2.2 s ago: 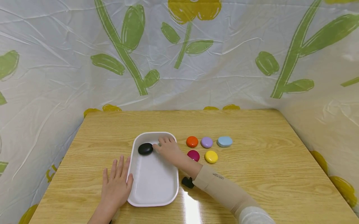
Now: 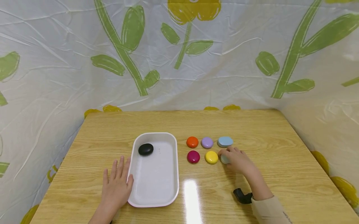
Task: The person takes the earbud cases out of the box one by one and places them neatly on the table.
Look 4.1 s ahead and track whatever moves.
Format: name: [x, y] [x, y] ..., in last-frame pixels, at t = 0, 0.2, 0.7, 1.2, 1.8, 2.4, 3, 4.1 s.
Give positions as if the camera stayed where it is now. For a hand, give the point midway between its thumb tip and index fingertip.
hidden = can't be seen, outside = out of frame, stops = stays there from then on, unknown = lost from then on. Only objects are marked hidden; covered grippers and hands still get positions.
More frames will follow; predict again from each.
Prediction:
black oval earbud case: [146, 149] [146, 149] [146, 149] [146, 149] [144, 150] [146, 153] [163, 148] [192, 174]
right hand: [228, 160] [224, 154] [179, 141] [151, 150] [148, 153] [148, 156] [165, 151] [194, 177]

